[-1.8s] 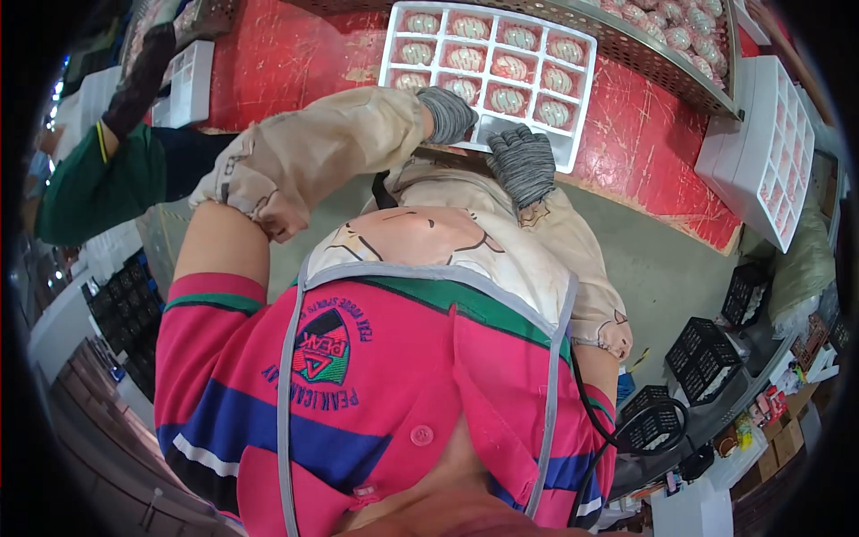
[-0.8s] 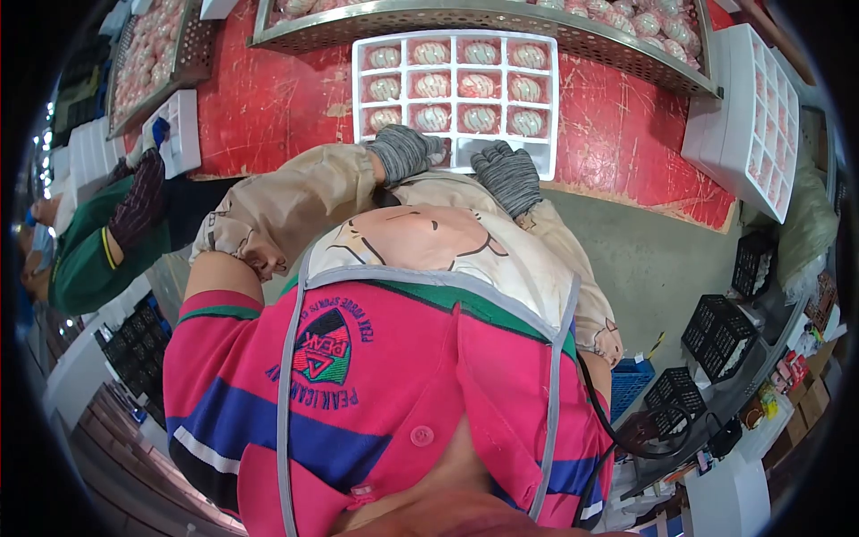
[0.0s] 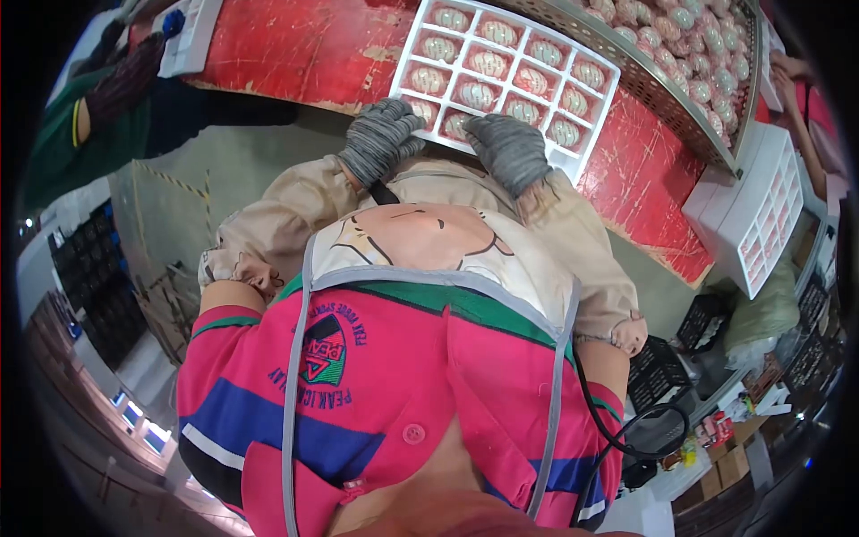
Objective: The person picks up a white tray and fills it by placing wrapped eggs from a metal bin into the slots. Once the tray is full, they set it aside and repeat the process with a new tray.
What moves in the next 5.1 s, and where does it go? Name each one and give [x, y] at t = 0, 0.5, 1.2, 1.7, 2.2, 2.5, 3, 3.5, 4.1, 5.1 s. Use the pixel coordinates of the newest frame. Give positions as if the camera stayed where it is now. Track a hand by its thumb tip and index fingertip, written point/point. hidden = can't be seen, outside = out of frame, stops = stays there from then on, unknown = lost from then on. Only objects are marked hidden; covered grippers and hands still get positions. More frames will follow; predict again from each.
white foam tray: [505, 86] [491, 80] [488, 80] [497, 88] [497, 88] [497, 88] [503, 81] stops
wrapped egg: [459, 126] [453, 127] [453, 127] [437, 182] [438, 172] hidden hidden hidden hidden hidden
wrapped egg: hidden hidden hidden hidden hidden hidden hidden hidden outside [496, 95]
left hand: [416, 141]/[415, 121] [413, 147]/[417, 136] [411, 147]/[414, 132] [442, 202]/[399, 155] [439, 184]/[423, 167] [395, 156]/[375, 142] outside outside outside [483, 108]/[488, 72]
right hand: [472, 139]/[475, 125] [456, 135]/[455, 129] [442, 137]/[451, 128] [425, 175]/[423, 174] [459, 252]/[450, 241] [481, 234]/[476, 218] [491, 155]/[493, 141] [529, 144]/[530, 131] [557, 147]/[555, 138] [530, 113]/[534, 94]

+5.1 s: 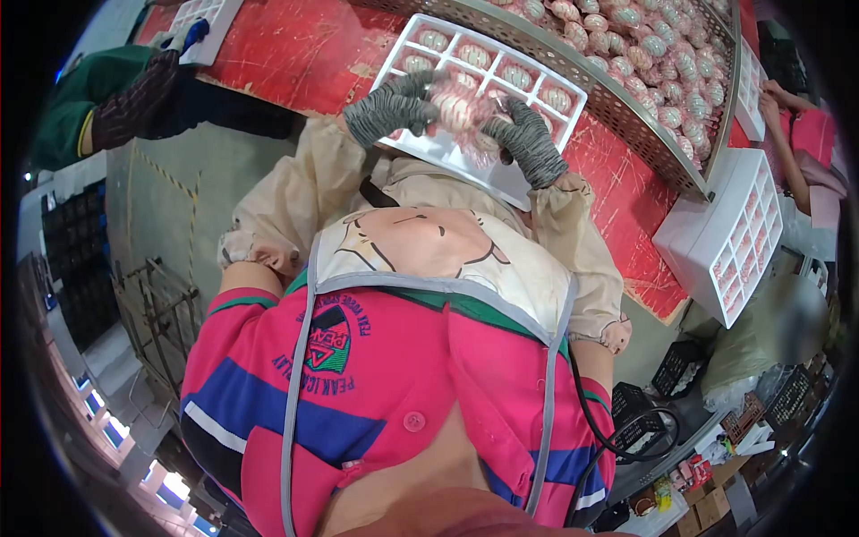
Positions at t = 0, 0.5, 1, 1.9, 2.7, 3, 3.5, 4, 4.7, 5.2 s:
wrapped egg: [452, 105] [416, 93] [427, 134] [432, 137] hidden hidden hidden [431, 138] stops
wrapped egg: [486, 121] [511, 115] [511, 98] [509, 97] [473, 155] stops
wrapped egg: hidden hidden hidden hidden hidden hidden hidden [594, 40] [538, 161] [518, 181]
left hand: [437, 114]/[448, 84] [408, 99]/[421, 79] [412, 138]/[418, 110] [410, 131]/[405, 128] [455, 159]/[461, 139] [451, 159]/[457, 146] [455, 148]/[451, 147] [427, 143]/[430, 128] [518, 167]/[528, 140] [499, 186]/[509, 166]
right hand: [481, 120]/[490, 107] [524, 95]/[521, 99] [437, 152]/[452, 142] [510, 112]/[512, 83] [484, 176]/[495, 154] [483, 170]/[487, 154] [498, 119]/[503, 118] [586, 42]/[604, 33] [544, 176]/[539, 169] [523, 198]/[535, 183]

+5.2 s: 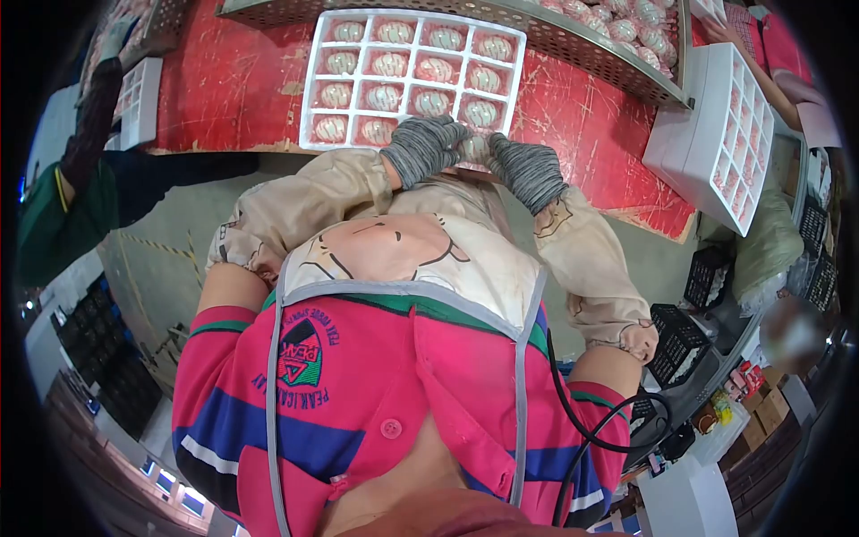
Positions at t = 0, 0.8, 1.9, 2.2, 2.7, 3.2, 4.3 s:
white foam tray: [411, 86] [410, 80] [534, 110] [543, 113] stops
white foam tray: hidden hidden hidden hidden [272, 41] [297, 78] [239, 70]
wrapped egg: [475, 148] [594, 191] stops
left hand: [459, 157]/[464, 133] [386, 72]/[373, 40] outside outside [190, 173]/[187, 169] [252, 137]/[247, 116] outside
right hand: [489, 161]/[497, 142] [498, 133]/[513, 113] [518, 125]/[556, 101] [509, 117]/[535, 95] [519, 48]/[544, 22] [364, 118]/[354, 90] [256, 41]/[269, 22]

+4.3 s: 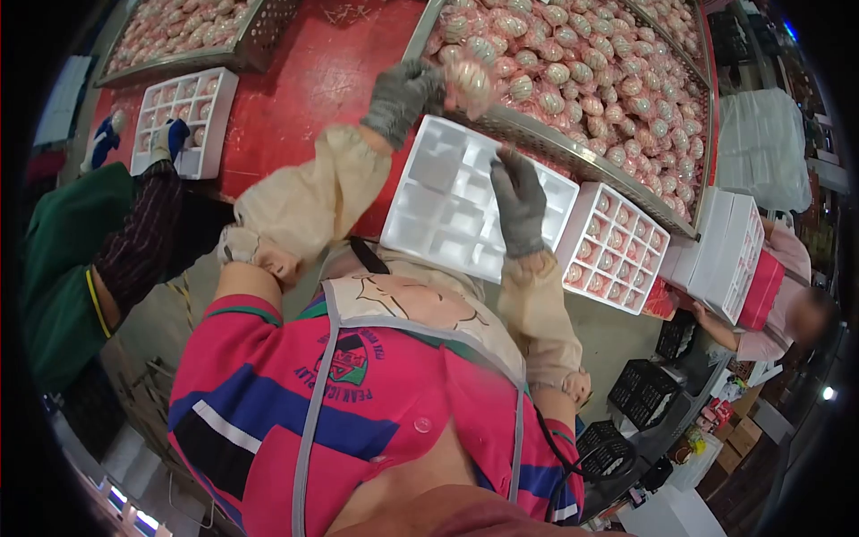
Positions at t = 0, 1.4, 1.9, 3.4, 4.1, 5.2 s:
wrapped egg: [468, 81] [448, 139] [435, 151] stops
wrapped egg: hidden [476, 49] [478, 135] [453, 153] hidden hidden
wrapped egg: hidden hidden hidden [551, 105] [507, 161] [500, 163]
left hand: [440, 72]/[444, 80] [437, 135]/[430, 129] [431, 148]/[434, 130] [441, 155]/[429, 150] [475, 157]/[476, 137] [493, 163]/[481, 153]
right hand: [494, 175]/[502, 157] [460, 79]/[476, 54] [487, 151]/[482, 120] [545, 110]/[560, 84] [514, 173]/[522, 147] [509, 170]/[512, 158]

